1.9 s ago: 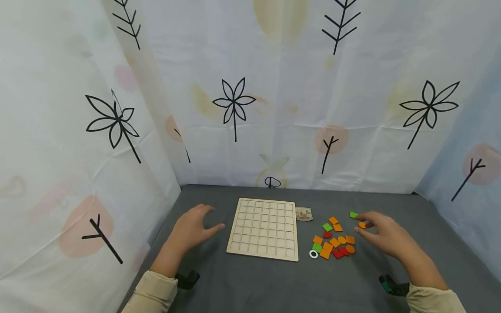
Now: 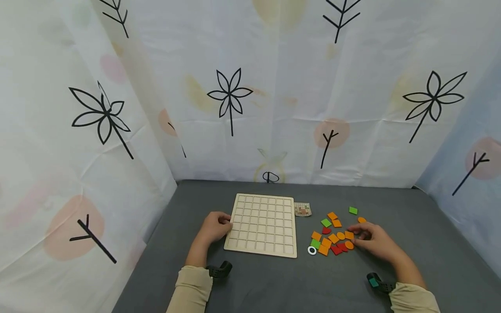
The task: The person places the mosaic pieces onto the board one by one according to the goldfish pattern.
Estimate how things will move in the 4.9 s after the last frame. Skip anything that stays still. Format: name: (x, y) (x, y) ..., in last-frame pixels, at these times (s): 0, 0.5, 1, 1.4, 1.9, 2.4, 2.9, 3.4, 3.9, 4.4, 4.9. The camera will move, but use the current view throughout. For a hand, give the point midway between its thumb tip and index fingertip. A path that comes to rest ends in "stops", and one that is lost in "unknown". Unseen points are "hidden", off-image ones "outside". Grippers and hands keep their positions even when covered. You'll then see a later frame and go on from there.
green square mosaic tile: (353, 210) (353, 210) (353, 210) (353, 210) (352, 211) (350, 211) (325, 206) (298, 208) (289, 213) stops
right hand: (350, 237) (345, 233) (352, 215) (356, 212) (356, 215) (353, 215) (328, 210) (299, 210) (290, 216) (289, 217) (295, 214)

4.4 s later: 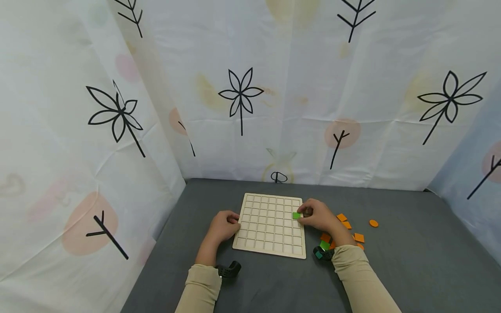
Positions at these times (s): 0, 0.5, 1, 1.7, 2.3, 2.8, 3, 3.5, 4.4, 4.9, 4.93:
green square mosaic tile: (335, 224) (335, 224) (335, 224) (335, 224) (335, 224) (335, 224) (336, 224) (332, 220) (298, 212) (288, 213) (288, 213)
right hand: (297, 218) (304, 215) (329, 217) (335, 226) (336, 227) (336, 227) (335, 228) (332, 222) (298, 214) (288, 215) (288, 215)

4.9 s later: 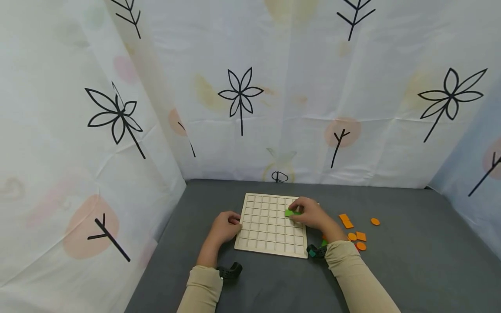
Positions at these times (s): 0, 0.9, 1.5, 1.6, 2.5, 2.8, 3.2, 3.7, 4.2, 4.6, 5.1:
green square mosaic tile: (324, 243) (324, 243) (324, 243) (324, 243) (327, 245) (327, 243) (326, 244) (326, 243) (326, 242) (322, 231) (306, 214)
right hand: (289, 215) (293, 215) (316, 224) (320, 228) (324, 248) (324, 245) (325, 247) (325, 248) (325, 246) (322, 234) (307, 217)

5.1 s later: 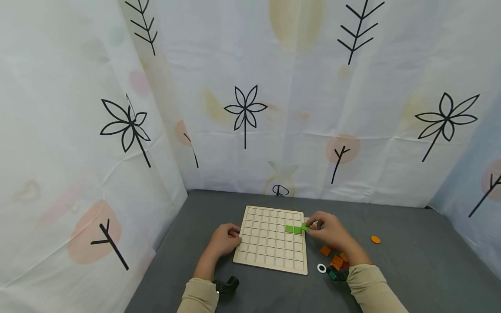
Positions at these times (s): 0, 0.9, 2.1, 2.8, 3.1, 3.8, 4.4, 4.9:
green square mosaic tile: (305, 227) (290, 222) stops
right hand: (307, 231) (291, 224) (300, 222) (334, 231) (346, 237) (348, 244) stops

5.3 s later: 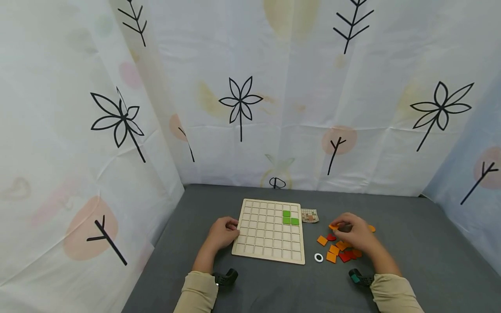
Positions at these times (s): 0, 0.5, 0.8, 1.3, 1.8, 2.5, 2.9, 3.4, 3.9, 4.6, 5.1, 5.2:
orange square mosaic tile: (333, 227) (302, 225) (285, 226) (278, 227) stops
orange square mosaic tile: (340, 224) (340, 224) (340, 224) (340, 224) (340, 224) (340, 224) (340, 223) (340, 223) (338, 223) (321, 219) (293, 227) (289, 230)
right hand: (332, 231) (300, 228) (283, 229) (278, 230) (277, 231) (298, 225) (331, 224) (341, 227) (338, 227) (320, 222) (293, 230) (288, 232)

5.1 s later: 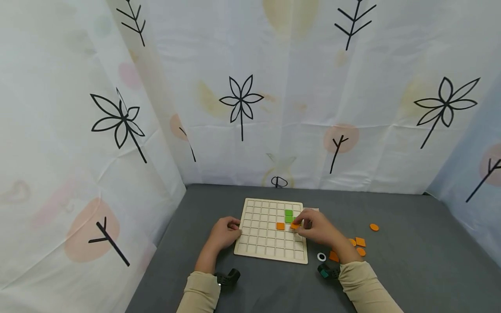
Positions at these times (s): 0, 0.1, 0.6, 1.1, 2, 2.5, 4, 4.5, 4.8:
orange square mosaic tile: (295, 227) (291, 230) (282, 235) stops
orange square mosaic tile: (360, 242) (360, 242) (360, 242) (360, 242) (360, 242) hidden (360, 241) (358, 237) (343, 232)
right hand: (295, 229) (291, 232) (283, 238) (281, 239) (284, 237) (322, 234) (360, 246) (360, 241) (345, 236)

